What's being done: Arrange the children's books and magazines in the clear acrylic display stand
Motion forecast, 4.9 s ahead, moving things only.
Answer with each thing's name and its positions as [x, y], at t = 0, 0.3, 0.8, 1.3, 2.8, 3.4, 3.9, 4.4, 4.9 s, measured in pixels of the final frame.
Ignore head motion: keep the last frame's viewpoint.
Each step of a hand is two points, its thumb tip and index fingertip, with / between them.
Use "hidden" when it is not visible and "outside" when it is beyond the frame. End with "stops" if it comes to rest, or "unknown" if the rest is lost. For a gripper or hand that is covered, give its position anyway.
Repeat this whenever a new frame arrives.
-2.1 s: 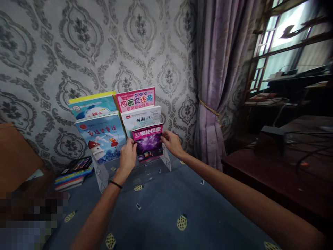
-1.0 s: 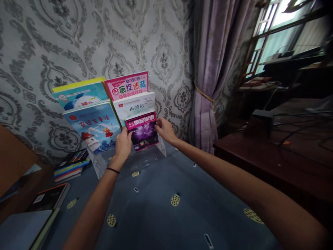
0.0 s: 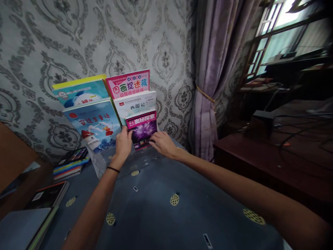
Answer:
left hand: [130, 131]/[131, 130] [131, 131]/[132, 130] [132, 135]/[132, 134] [132, 136]/[131, 135] [132, 137]/[132, 137] [132, 138]/[131, 136] stops
right hand: [149, 142]/[150, 142] [142, 145]/[146, 139] [143, 140]/[149, 143] [154, 129]/[153, 131] [159, 133]/[157, 130] [155, 128]/[157, 127] [155, 128]/[157, 126] [156, 126]/[151, 122] [155, 125]/[155, 120]

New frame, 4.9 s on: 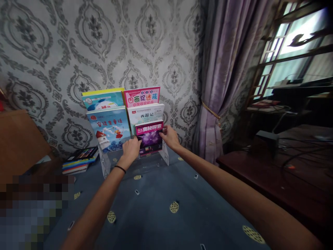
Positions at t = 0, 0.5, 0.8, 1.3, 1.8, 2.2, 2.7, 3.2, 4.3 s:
thin grey notebook: [27, 221] [27, 221] [27, 221] [14, 221] [15, 224] [16, 220] [18, 221] [45, 228] [93, 248]
left hand: [140, 141]/[136, 141] [139, 142]/[137, 146] [135, 155]/[133, 155] [55, 208]/[44, 204] [38, 230]/[28, 221] [25, 237]/[30, 229] [20, 240]/[37, 224] [60, 247]/[74, 222] outside/[134, 246]
right hand: [161, 133]/[161, 129] [157, 139]/[154, 138] [154, 142]/[152, 139] [156, 148]/[155, 143] [153, 156]/[152, 152] [137, 185]/[133, 184] [133, 200]/[129, 202] [131, 202]/[126, 204] outside/[63, 237]

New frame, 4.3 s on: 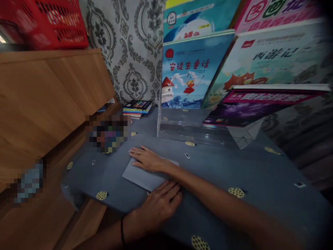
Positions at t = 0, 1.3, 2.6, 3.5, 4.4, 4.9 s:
thin grey notebook: [148, 174] [147, 161] [137, 160] [138, 160] [133, 148] [133, 148]
blue Earth book with black back: [110, 135] [107, 137] [106, 134] [106, 136] [147, 161] [160, 165]
left hand: [175, 205]/[182, 194] [113, 149]/[114, 143] [101, 152]/[113, 142] [104, 148]/[111, 141] [170, 179]/[171, 170] [149, 162]/[146, 149]
right hand: [132, 165]/[128, 155] [154, 181]/[147, 171] [141, 178]/[136, 170] [141, 178]/[136, 170] [166, 157]/[164, 150] [176, 161]/[174, 153]

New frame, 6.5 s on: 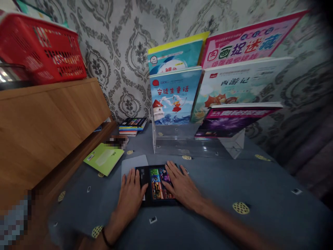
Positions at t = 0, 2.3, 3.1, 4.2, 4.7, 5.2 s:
blue Earth book with black back: [158, 185] [172, 183] [183, 199] [184, 200] [186, 197] [183, 197]
left hand: [144, 183]/[138, 171] [154, 174]/[153, 171] [160, 184]/[162, 178] [193, 188]/[193, 175] [195, 208]/[203, 202] [158, 172]/[164, 168]
right hand: [162, 181]/[163, 166] [200, 184]/[197, 188] [167, 184]/[162, 172] [189, 161]/[180, 156] [182, 172]/[176, 161] [155, 222]/[152, 197]

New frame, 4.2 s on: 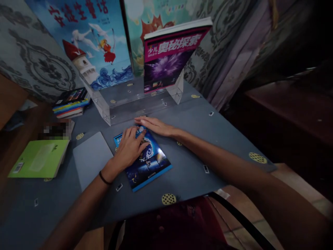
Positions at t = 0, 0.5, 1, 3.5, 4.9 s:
left hand: [149, 143]/[148, 132] [147, 162]/[154, 152] [116, 144]/[121, 137] [120, 129]/[119, 126] [140, 135]/[127, 124]
right hand: [140, 121]/[132, 119] [137, 134]/[131, 125] [121, 188]/[114, 170] unknown

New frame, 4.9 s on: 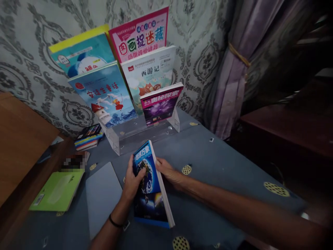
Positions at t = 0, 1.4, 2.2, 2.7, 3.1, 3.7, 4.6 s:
blue Earth book with black back: [150, 185] [166, 134] [155, 89] [158, 100] [159, 104] stops
right hand: [153, 161]/[142, 161] [174, 116]/[170, 119] [170, 77]/[164, 77] [172, 91]/[168, 87] [174, 95]/[172, 91] [173, 96]/[169, 94] [174, 97]/[169, 96]

